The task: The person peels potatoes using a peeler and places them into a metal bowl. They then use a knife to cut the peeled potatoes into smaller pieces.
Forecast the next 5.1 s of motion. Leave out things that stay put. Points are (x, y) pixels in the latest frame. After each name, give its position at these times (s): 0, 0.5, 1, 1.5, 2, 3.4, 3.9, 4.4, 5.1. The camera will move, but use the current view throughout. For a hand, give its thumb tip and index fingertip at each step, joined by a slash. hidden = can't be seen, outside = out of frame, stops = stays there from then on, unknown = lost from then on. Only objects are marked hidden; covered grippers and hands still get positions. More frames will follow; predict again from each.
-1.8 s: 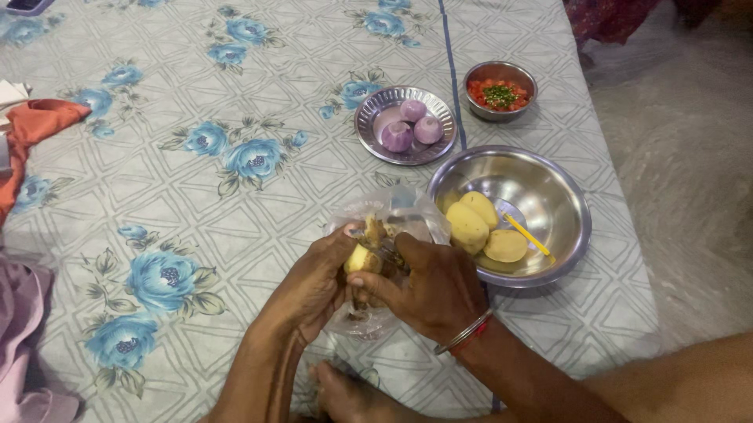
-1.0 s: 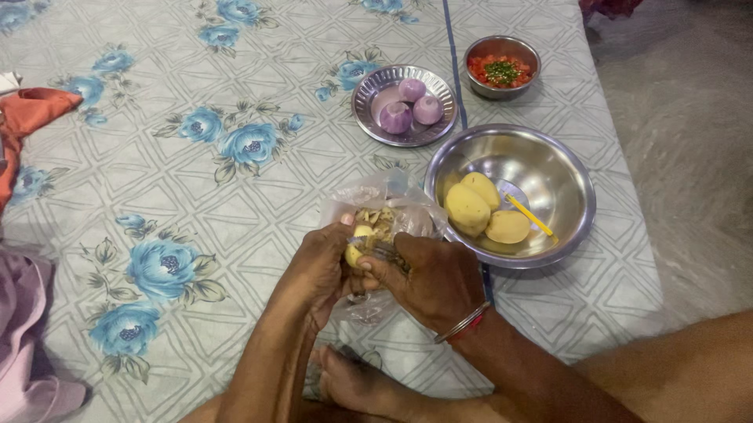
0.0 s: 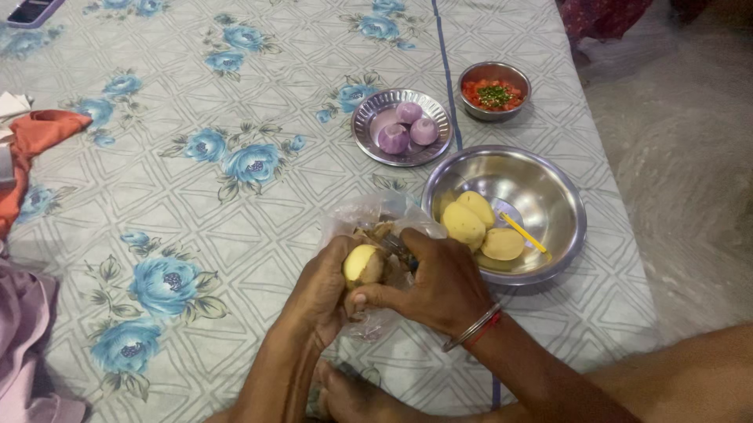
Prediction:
small potato: (364, 266) (363, 259) (365, 259) (362, 260) (360, 253) (349, 239) (335, 231) (336, 242) (343, 239)
blue-handled peeler: (402, 254) (397, 251) (399, 256) (394, 261) (388, 266) (387, 279) (400, 257) (410, 254) (418, 250)
left hand: (349, 246)/(376, 247) (348, 227)/(374, 233) (353, 229)/(378, 243) (346, 225)/(375, 238) (347, 233)/(367, 232) (329, 221)/(358, 219) (318, 217)/(339, 198) (328, 245)/(352, 213) (324, 233)/(353, 215)
right hand: (356, 301)/(403, 264) (351, 297)/(405, 270) (354, 296)/(393, 264) (355, 291)/(399, 271) (358, 283)/(391, 269) (369, 291)/(400, 283) (392, 271)/(415, 258) (392, 267)/(426, 259) (397, 256)/(425, 262)

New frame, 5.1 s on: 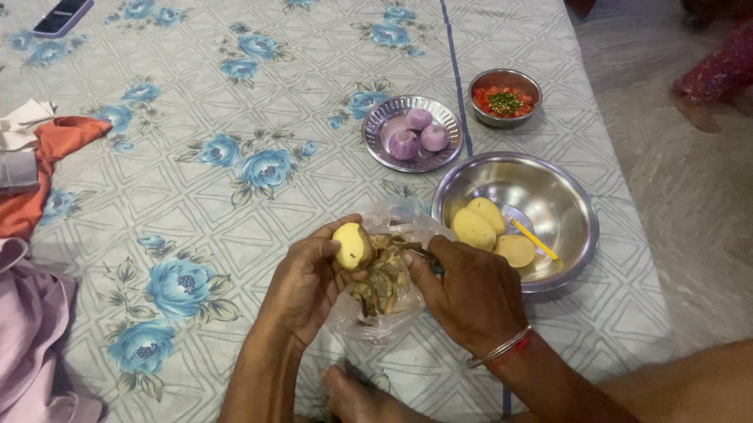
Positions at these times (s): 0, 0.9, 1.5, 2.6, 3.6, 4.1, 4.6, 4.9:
small potato: (351, 246) (334, 259) (343, 267) (346, 268) (371, 263) (369, 267) (367, 263) (375, 263)
blue-handled peeler: (425, 257) (415, 262) (405, 274) (424, 268) (397, 250) (389, 256) (385, 266) (413, 259)
left hand: (332, 239)/(360, 222) (364, 243)/(365, 262) (382, 264)/(382, 269) (368, 270)/(367, 262) (358, 237)/(390, 232) (357, 241)/(385, 231) (358, 246)/(378, 236) (363, 244)/(383, 252)
right hand: (404, 263)/(432, 269) (416, 270)/(428, 258) (403, 293)/(415, 271) (419, 280)/(428, 261) (366, 294)/(400, 250) (367, 291)/(403, 260) (362, 291)/(399, 268) (382, 280)/(413, 274)

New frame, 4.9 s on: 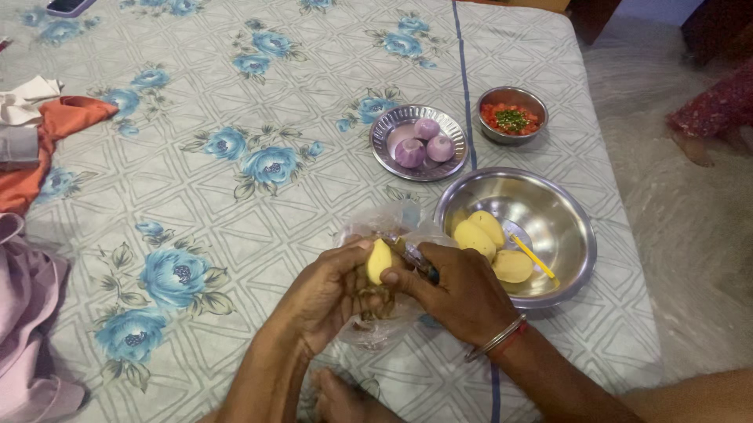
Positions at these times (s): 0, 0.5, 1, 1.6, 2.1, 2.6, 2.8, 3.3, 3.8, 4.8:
small potato: (379, 262) (383, 279) (379, 273) (371, 270) (376, 268) (374, 268) (372, 259) (355, 255) (380, 276) (373, 259)
blue-handled peeler: (416, 261) (405, 260) (404, 268) (400, 263) (404, 267) (399, 268) (391, 280) (401, 263) (403, 255) (396, 279)
left hand: (368, 242)/(387, 252) (378, 270)/(401, 259) (370, 257)/(391, 243) (363, 249)/(380, 248) (370, 248)/(385, 243) (361, 252)/(379, 250) (359, 248)/(375, 253) (337, 234)/(363, 225) (369, 267)/(393, 243) (362, 250)/(380, 242)
right hand: (385, 279)/(415, 276) (375, 319)/(414, 276) (376, 300)/(403, 280) (371, 293)/(414, 275) (372, 290)/(413, 277) (374, 281)/(412, 274) (373, 287)/(409, 287) (386, 275)/(403, 302) (372, 319)/(395, 260) (376, 294)/(411, 282)

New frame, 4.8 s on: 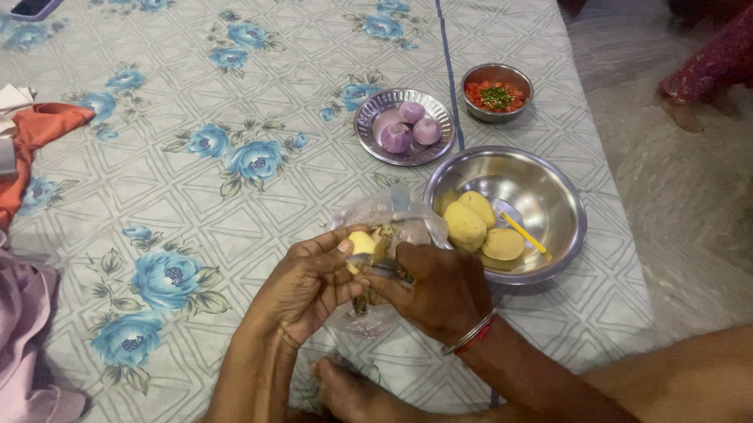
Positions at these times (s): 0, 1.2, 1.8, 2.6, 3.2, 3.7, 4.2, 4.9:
small potato: (361, 250) (329, 241) (324, 273) (334, 270) (451, 255) (492, 214) stops
blue-handled peeler: (386, 269) (397, 267) (407, 272) (427, 260) (591, 194) (587, 195) (441, 281) (435, 258)
left hand: (350, 242)/(368, 233) (320, 255)/(324, 203) (328, 241)/(347, 250) (350, 272)/(344, 268) (491, 237)/(488, 226) (470, 223)/(465, 210) (341, 292)/(337, 275) (367, 313)/(351, 284)
right hand: (366, 285)/(401, 271) (403, 283)/(395, 249) (407, 289)/(406, 258) (431, 280)/(437, 254) (595, 220)/(595, 203) (588, 221)/(591, 209) (439, 306)/(443, 278) (422, 278)/(437, 262)

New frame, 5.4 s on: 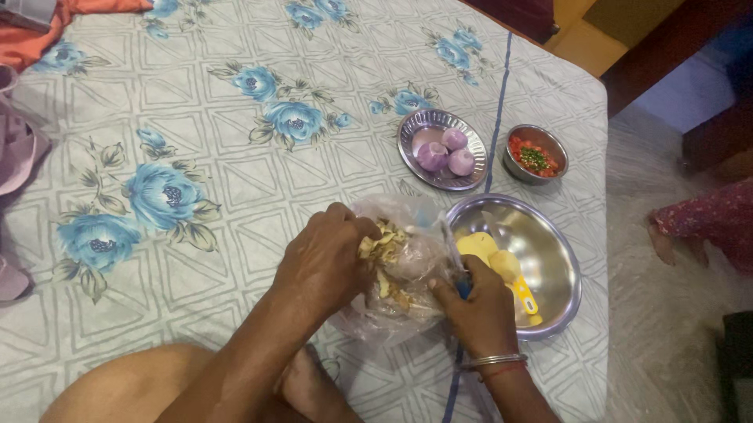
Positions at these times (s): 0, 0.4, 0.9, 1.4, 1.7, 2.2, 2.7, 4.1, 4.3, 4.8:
blue-handled peeler: (458, 268) (478, 262) (488, 266) (489, 277) (494, 273) (495, 259) (494, 257) (376, 307) (419, 306) (422, 318)
clear plastic bag with peels: (397, 269) (401, 267) (398, 272) (398, 273) (407, 271) (404, 271) (399, 274) (378, 272) (386, 279) (390, 279)
left hand: (366, 268)/(374, 233) (398, 289)/(399, 261) (366, 284)/(365, 267) (366, 290)/(359, 274) (394, 285)/(393, 264) (392, 270)/(404, 241) (371, 272)/(374, 246) (322, 266)/(308, 241) (322, 299)/(305, 273) (325, 315)/(312, 289)
right hand: (430, 279)/(453, 265) (444, 272)/(448, 273) (456, 274)/(459, 290) (453, 290)/(463, 294) (457, 284)/(465, 288) (459, 271)/(467, 276) (461, 268)/(468, 273) (398, 316)/(384, 300) (432, 316)/(419, 303) (431, 331)/(424, 308)

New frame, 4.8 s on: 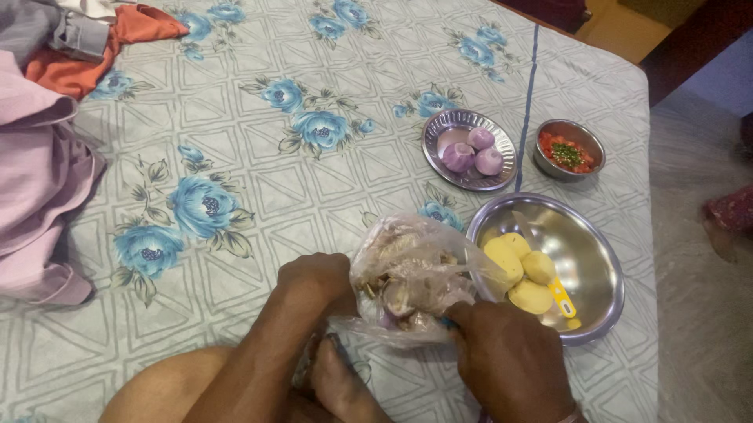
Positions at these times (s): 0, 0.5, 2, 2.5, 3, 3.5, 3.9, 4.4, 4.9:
blue-handled peeler: (445, 322) (425, 306) (435, 321) (438, 342) (429, 365) (442, 305) (451, 279) (446, 310) (462, 330)
clear plastic bag with peels: (412, 282) (411, 283) (391, 314) (389, 323) (389, 330) (397, 318) (396, 314) (397, 312) (409, 311)
left hand: (349, 318)/(336, 292) (372, 225)/(364, 224) (383, 270)/(356, 218) (355, 303)/(348, 257) (366, 308)/(363, 262) (399, 240)/(395, 221) (389, 250)/(392, 234) (391, 252)/(380, 237) (388, 247)/(399, 241)
right hand: (454, 335)/(447, 312) (436, 316)/(431, 294) (442, 336)/(439, 312) (449, 364)/(444, 333) (443, 386)/(432, 358) (448, 326)/(444, 302) (459, 294)/(459, 275) (453, 323)/(449, 299) (467, 345)/(471, 319)

